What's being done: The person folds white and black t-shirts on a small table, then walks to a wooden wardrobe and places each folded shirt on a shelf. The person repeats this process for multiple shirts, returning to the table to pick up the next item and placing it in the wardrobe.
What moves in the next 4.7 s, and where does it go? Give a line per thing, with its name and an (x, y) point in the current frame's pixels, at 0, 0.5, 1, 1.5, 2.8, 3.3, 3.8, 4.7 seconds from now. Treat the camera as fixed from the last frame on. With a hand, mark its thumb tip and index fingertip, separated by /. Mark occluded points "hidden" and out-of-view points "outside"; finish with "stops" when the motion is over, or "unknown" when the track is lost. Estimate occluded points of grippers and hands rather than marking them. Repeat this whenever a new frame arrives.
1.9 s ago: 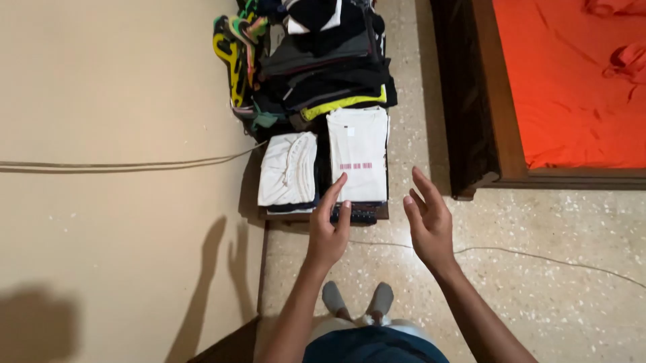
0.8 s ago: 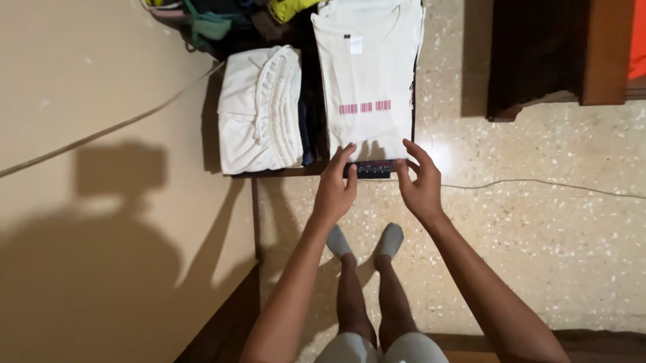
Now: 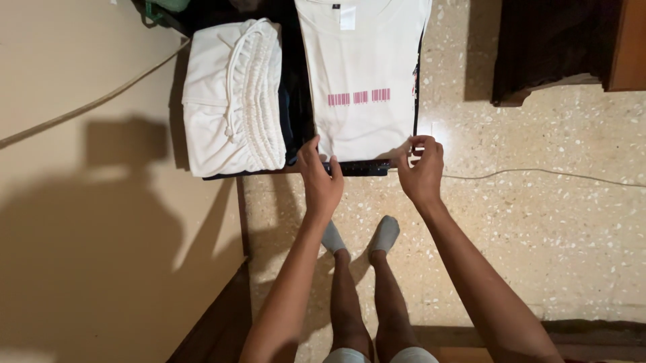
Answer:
left hand: (331, 158)/(318, 136) (336, 153)/(324, 153) (332, 149)/(324, 147) (336, 142)/(336, 129) (333, 136)/(311, 133) (353, 142)/(338, 142) (347, 142)/(324, 129) (365, 138)/(355, 109)
right hand: (402, 155)/(413, 140) (404, 151)/(418, 146) (399, 146)/(404, 141) (395, 133)/(398, 121) (392, 135)/(400, 128) (395, 146)/(399, 135) (391, 138)/(401, 115) (374, 133)/(381, 101)

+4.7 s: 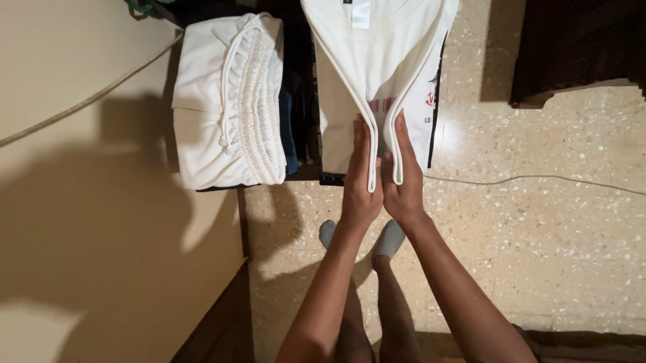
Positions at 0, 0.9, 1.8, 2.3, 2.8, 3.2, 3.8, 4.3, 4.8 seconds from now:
white t-shirt with pink barcode print: (381, 86) (459, 65) hidden hidden hidden hidden hidden hidden hidden
left hand: (378, 158)/(367, 125) (420, 192)/(416, 131) unknown
right hand: (388, 152)/(398, 117) (461, 182)/(488, 117) unknown

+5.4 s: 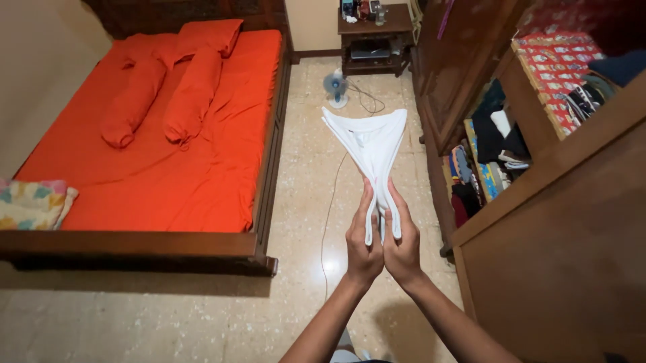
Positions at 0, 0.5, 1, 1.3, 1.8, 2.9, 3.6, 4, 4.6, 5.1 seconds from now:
white t-shirt with pink barcode print: (373, 161) (359, 107) (362, 54) (363, 32) outside outside outside outside outside outside
left hand: (373, 216)/(370, 187) (354, 152)/(353, 126) (362, 94)/(359, 71) (363, 67)/(360, 46) (346, 31)/(344, 13) outside outside outside (464, 14)/(485, 1) (465, 15)/outside
right hand: (388, 214)/(389, 185) (370, 155)/(372, 130) (374, 96)/(374, 74) (375, 71)/(375, 50) (359, 36)/(360, 17) (394, 0)/outside outside (456, 6)/outside (475, 30)/(497, 16) (471, 28)/(494, 14)

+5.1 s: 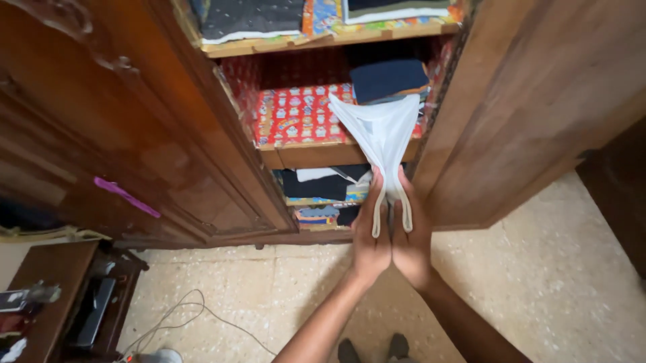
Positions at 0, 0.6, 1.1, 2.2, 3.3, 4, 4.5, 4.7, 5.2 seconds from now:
white t-shirt with pink barcode print: (384, 149) (398, 138) (413, 97) outside outside outside outside outside outside
left hand: (381, 203)/(379, 174) (391, 194)/(391, 162) (414, 162)/(408, 124) outside outside outside outside outside outside
right hand: (399, 199)/(399, 169) (411, 191)/(413, 158) (433, 169)/(435, 132) outside outside outside outside outside outside

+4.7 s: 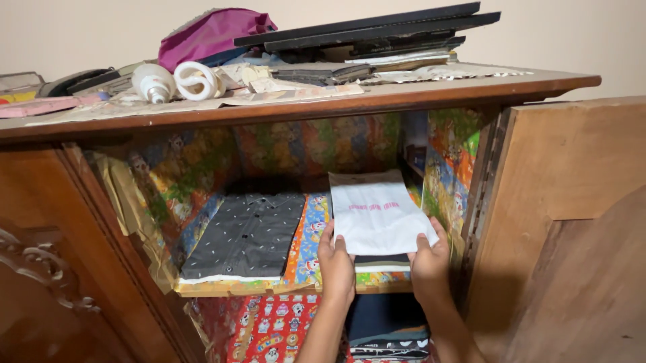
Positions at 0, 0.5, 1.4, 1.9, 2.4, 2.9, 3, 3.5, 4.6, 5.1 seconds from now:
left hand: (338, 236)/(334, 221) (331, 239)/(335, 217) (372, 259)/(373, 248) (364, 263)/(370, 254) (368, 276)/(371, 262) (333, 342)/(340, 325) (324, 360)/(331, 339) outside outside outside
right hand: (422, 234)/(433, 219) (417, 254)/(409, 230) (401, 259)/(386, 248) (406, 260)/(393, 244) (412, 268)/(407, 245) (420, 335)/(419, 308) (420, 354)/(419, 326) outside outside outside

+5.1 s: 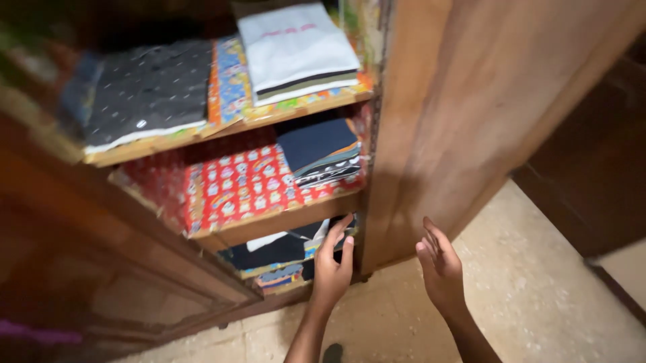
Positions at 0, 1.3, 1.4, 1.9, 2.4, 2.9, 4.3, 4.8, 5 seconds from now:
left hand: (348, 239)/(350, 219) (425, 253)/(442, 241) (438, 265)/(457, 254) (477, 330)/(504, 320) (474, 327)/(502, 319) (468, 301)/(492, 295) outside outside outside
right hand: (421, 247)/(427, 224) (485, 323)/(511, 311) (498, 341)/(526, 329) outside outside outside outside outside outside

